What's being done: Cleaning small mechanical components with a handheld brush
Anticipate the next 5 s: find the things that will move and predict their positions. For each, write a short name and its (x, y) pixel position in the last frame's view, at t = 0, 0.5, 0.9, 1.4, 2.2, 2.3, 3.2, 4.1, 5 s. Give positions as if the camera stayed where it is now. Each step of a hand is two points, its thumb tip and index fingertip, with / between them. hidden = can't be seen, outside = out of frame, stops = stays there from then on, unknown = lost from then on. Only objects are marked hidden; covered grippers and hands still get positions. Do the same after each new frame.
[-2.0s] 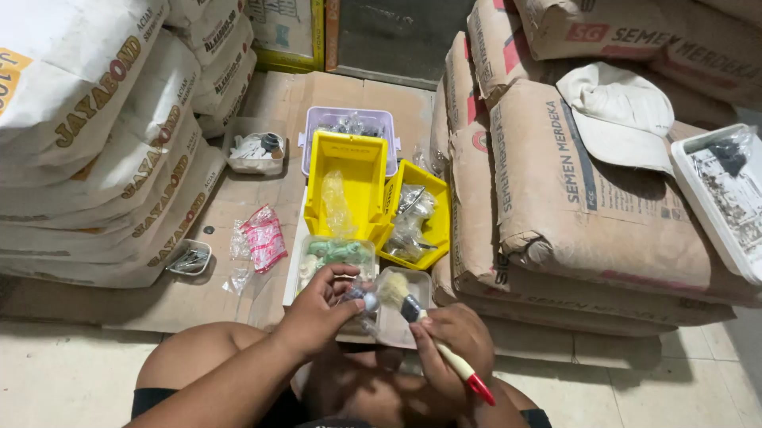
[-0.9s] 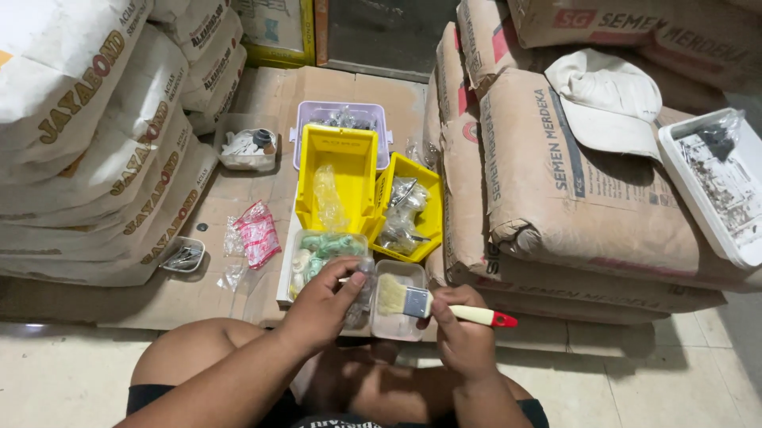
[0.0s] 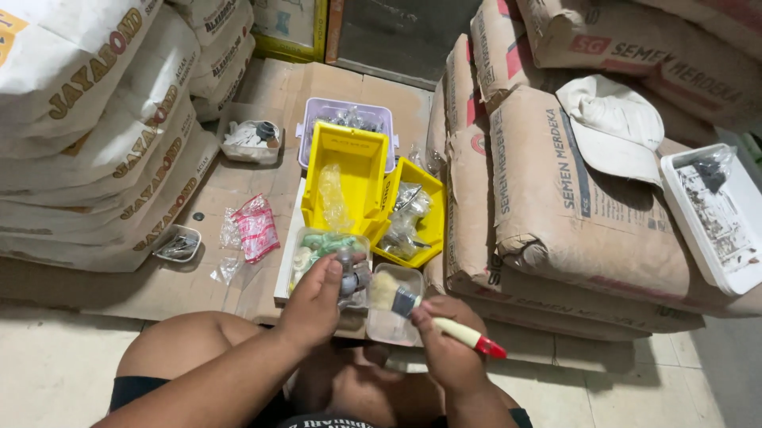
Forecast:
cream paintbrush with red-tipped handle: (433, 320) (420, 313) (413, 318) (431, 316) (453, 329) (452, 332) (423, 344) (385, 337) (423, 333)
small translucent grey plastic fitting: (354, 278) (348, 279) (343, 280) (358, 286) (385, 285) (386, 284) (374, 269) (337, 269) (368, 280)
left hand: (338, 262)/(360, 257) (334, 262)/(353, 255) (330, 263)/(350, 257) (348, 271)/(363, 264) (380, 277)/(391, 268) (383, 276)/(394, 268) (362, 263)/(377, 255) (322, 264)/(342, 252) (359, 274)/(373, 262)
right hand: (414, 314)/(419, 311) (397, 301)/(402, 301) (392, 306)/(399, 309) (413, 301)/(417, 306) (442, 309)/(441, 323) (440, 309)/(436, 323) (408, 318)/(407, 335) (367, 312)/(370, 332) (411, 311)/(409, 320)

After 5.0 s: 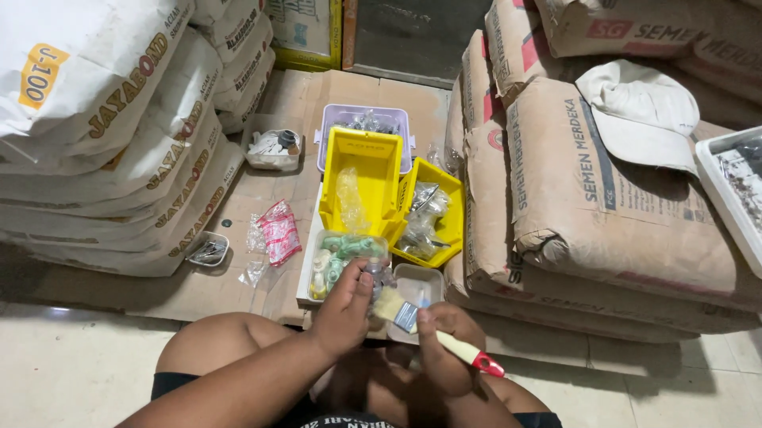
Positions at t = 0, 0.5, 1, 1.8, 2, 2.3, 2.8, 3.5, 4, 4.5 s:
cream paintbrush with red-tipped handle: (436, 334) (459, 322) (446, 343) (454, 341) (458, 338) (453, 343) (450, 357) (466, 318) (445, 282) (434, 275)
small translucent grey plastic fitting: (380, 282) (386, 281) (388, 276) (391, 287) (396, 287) (395, 287) (396, 290) (386, 298) (368, 275) (360, 276)
left hand: (370, 275)/(385, 264) (380, 278)/(392, 266) (380, 275)/(393, 263) (384, 283)/(398, 266) (387, 289)/(398, 269) (386, 285)/(397, 266) (387, 290)/(398, 269) (416, 325)/(405, 287) (394, 294)/(384, 270) (386, 291)/(377, 270)
right hand: (423, 312)/(422, 321) (448, 295)/(444, 308) (431, 316)/(427, 337) (443, 316)/(435, 332) (448, 311)/(437, 327) (443, 317)/(436, 330) (438, 325)/(430, 337) (448, 293)/(458, 317) (491, 419)/(462, 394) outside

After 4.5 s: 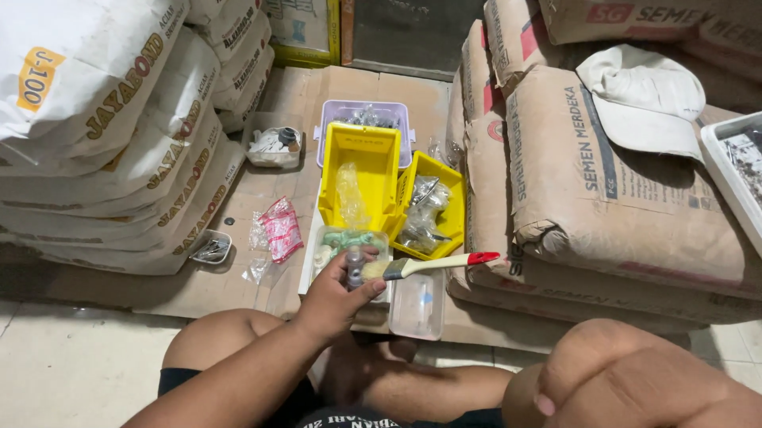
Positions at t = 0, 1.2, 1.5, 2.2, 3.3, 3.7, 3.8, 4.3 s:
cream paintbrush with red-tipped handle: (430, 265) (452, 284) (442, 319) (449, 355) (427, 322) (433, 311) (431, 326) (427, 319)
small translucent grey plastic fitting: (356, 267) (372, 272) (373, 270) (377, 283) (374, 284) (371, 283) (367, 278) (367, 292)
left hand: (382, 282)/(373, 261) (398, 290)/(390, 267) (360, 256)/(390, 256) (366, 268)/(396, 266) (376, 269)/(388, 269) (362, 257)/(381, 266) (360, 256)/(379, 265) (360, 262)/(379, 270)
right hand: outside (409, 287)/(429, 254) (402, 308)/(410, 304) (408, 331)/(416, 331) (391, 313)/(397, 311) (397, 302)/(403, 299) (393, 316)/(398, 312) (391, 306)/(397, 303)

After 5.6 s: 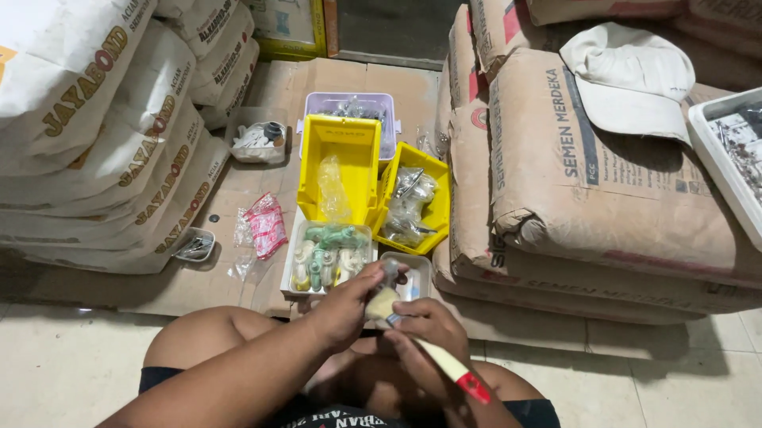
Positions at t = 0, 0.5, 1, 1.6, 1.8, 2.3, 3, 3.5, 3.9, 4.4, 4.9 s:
cream paintbrush with red-tipped handle: (426, 346) (434, 292) (406, 285) (393, 289) (413, 283) (407, 283) (431, 306) (415, 317) (424, 302) (408, 322) (412, 295)
small translucent grey plastic fitting: (388, 278) (365, 248) (356, 228) (348, 225) (341, 232) (341, 234) (337, 254) (341, 263) (335, 260) (341, 264) (339, 256)
left hand: (381, 276)/(402, 266) (370, 226)/(386, 226) (358, 234)/(352, 224) (344, 235)/(342, 214) (342, 242)/(335, 218) (341, 242)/(336, 220) (336, 262)/(333, 239) (345, 273)/(341, 250) (341, 271)/(340, 248) (344, 273)/(346, 250) (340, 269)/(342, 239)
right hand: (399, 328)/(404, 321) (392, 281)/(405, 280) (376, 270)/(388, 268) (356, 267)/(373, 269) (371, 264)/(387, 267) (368, 264)/(384, 263) (388, 283)/(398, 284) (379, 297)/(383, 291) (390, 284)/(394, 281) (375, 297)/(380, 287) (378, 279)/(382, 279)

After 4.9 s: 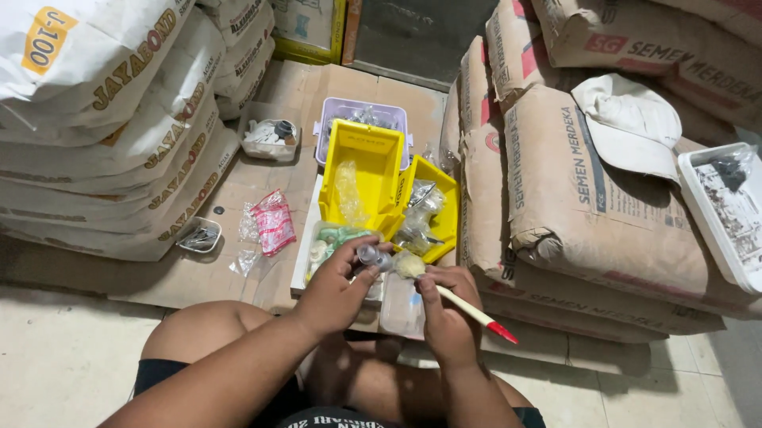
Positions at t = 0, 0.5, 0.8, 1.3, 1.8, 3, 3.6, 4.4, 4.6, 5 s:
cream paintbrush with red-tipped handle: (454, 298) (455, 317) (458, 312) (447, 294) (472, 299) (500, 244) (494, 242) (484, 261) (474, 255) (480, 260)
small translucent grey plastic fitting: (376, 258) (377, 270) (378, 277) (386, 283) (392, 290) (406, 236) (405, 227) (394, 238) stops
left hand: (377, 270)/(379, 241) (370, 285)/(386, 255) (373, 287)/(390, 259) (374, 289)/(392, 265) (381, 292)/(399, 271) (397, 240)/(411, 217) (399, 229)/(411, 204) (387, 243)/(401, 219) (388, 244)/(401, 221) (394, 243)/(405, 221)
right hand: (424, 281)/(422, 281) (420, 297)/(420, 295) (423, 291)/(422, 290) (417, 281)/(423, 282) (438, 276)/(432, 282) (464, 222)/(464, 232) (448, 218)/(450, 224) (442, 242)/(443, 245) stops

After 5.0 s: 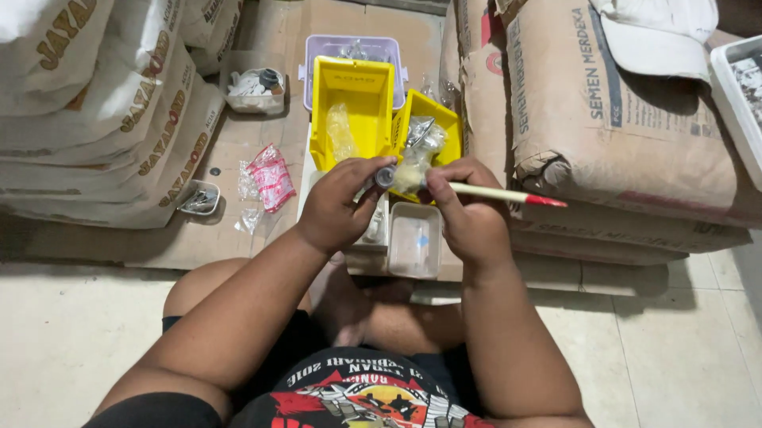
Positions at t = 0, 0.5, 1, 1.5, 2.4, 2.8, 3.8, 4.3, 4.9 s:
cream paintbrush with red-tipped handle: (476, 190) (484, 190) (496, 178) (459, 196) (456, 202) (459, 220) (470, 184) (460, 196) (467, 205)
small translucent grey plastic fitting: (386, 177) (387, 174) (379, 158) (381, 171) (385, 175) (380, 178) (389, 196) (388, 198) (383, 202)
left hand: (384, 182)/(392, 156) (385, 180)/(388, 151) (382, 175)/(375, 147) (369, 149)/(385, 153) (379, 162)/(390, 143) (366, 146)/(392, 140) (378, 169)/(386, 151) (374, 174)/(381, 154) (415, 227)/(388, 165)
right hand: (430, 169)/(438, 174) (435, 168)/(443, 172) (454, 159)/(458, 164) (411, 188)/(425, 186) (417, 187)/(428, 185) (411, 198)/(423, 194) (423, 173)/(433, 181) (420, 181)/(430, 183) (417, 188)/(431, 189)

